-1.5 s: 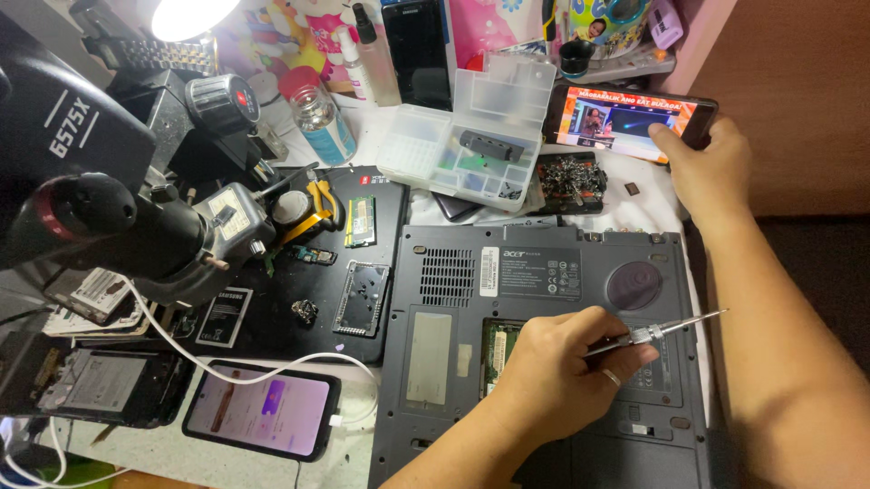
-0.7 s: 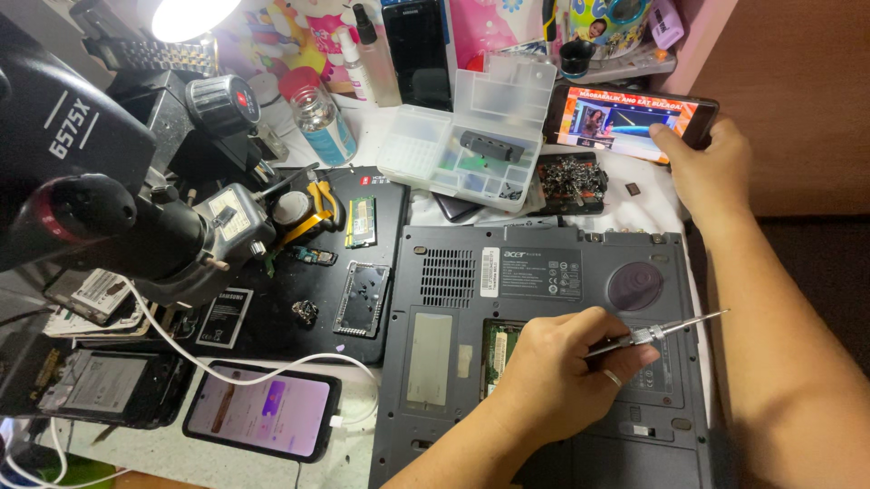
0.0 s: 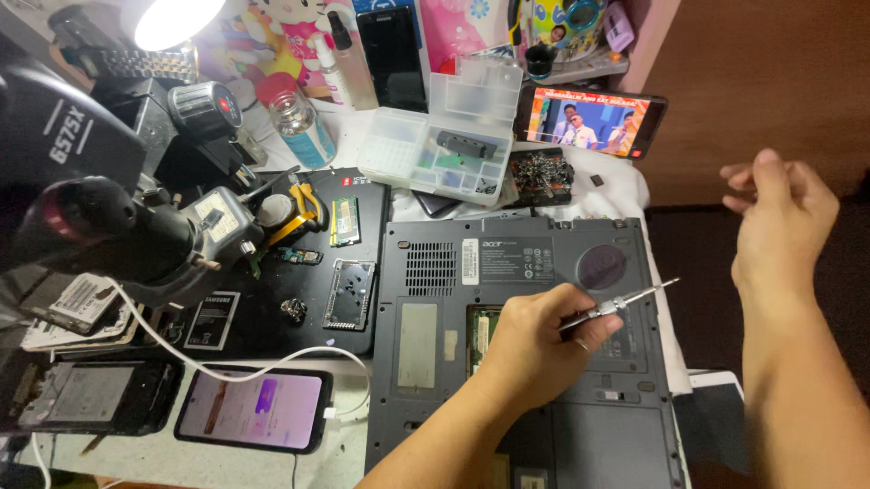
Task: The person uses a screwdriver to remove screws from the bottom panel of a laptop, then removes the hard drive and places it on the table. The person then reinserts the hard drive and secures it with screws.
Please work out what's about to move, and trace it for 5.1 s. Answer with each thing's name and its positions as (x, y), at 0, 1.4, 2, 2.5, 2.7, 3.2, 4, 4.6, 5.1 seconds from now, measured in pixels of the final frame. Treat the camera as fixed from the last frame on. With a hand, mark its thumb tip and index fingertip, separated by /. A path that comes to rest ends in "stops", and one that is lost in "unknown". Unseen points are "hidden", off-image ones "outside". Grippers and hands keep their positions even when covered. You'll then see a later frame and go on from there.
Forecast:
silver precision screwdriver: (612, 306) (637, 385) (466, 249) (431, 127) (431, 128) (426, 127) (462, 158) (504, 200) (519, 207)
dark gray plastic hard drive cover: (465, 144) (465, 144) (465, 144) (465, 144) (465, 144) (460, 151) (525, 182) (545, 231) (550, 241)
left hand: (619, 321)/(592, 318) (622, 380)/(595, 377) (503, 246)/(504, 258) (449, 138)/(413, 159) (445, 143)/(414, 163) (441, 142)/(414, 143) (484, 176)/(476, 170) (522, 219)/(516, 211) (540, 224)/(536, 219)
right hand: (768, 152)/(756, 169) (644, 271)/(636, 269) (592, 276)/(597, 293) (561, 283)/(571, 305) (555, 286)/(566, 308) (557, 282)/(569, 302) (587, 267)/(585, 264) (599, 143)/(614, 126) (604, 138)/(616, 130)

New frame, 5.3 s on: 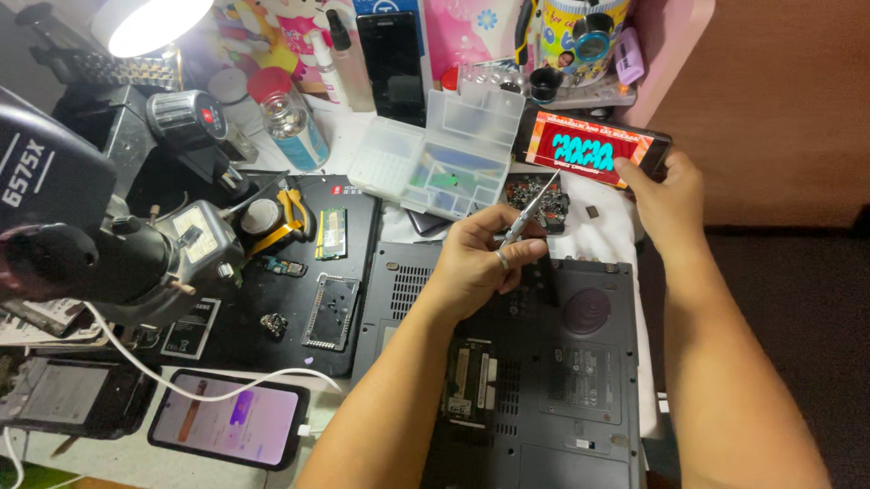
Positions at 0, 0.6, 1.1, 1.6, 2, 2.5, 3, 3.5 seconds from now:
silver precision screwdriver: (521, 223) (528, 221) (532, 225) (544, 235) (550, 238) (559, 242) (553, 232) (547, 217)
dark gray plastic hard drive cover: (541, 274) (546, 274) (551, 267) (595, 243) (594, 242) (599, 244) (594, 235) (592, 226)
left hand: (541, 245)/(536, 238) (548, 245)/(545, 237) (553, 250)/(546, 238) (559, 268)/(554, 247) (565, 270)/(558, 243) (566, 268)/(560, 249) (559, 252)/(561, 239) (561, 247)/(559, 222)
right hand: (614, 150)/(626, 146) (669, 150)/(694, 139) (552, 291)/(561, 246) (610, 251)/(627, 225) (609, 249)/(625, 224) (604, 253)/(627, 223) (613, 248)/(629, 216) (672, 241)/(692, 211)

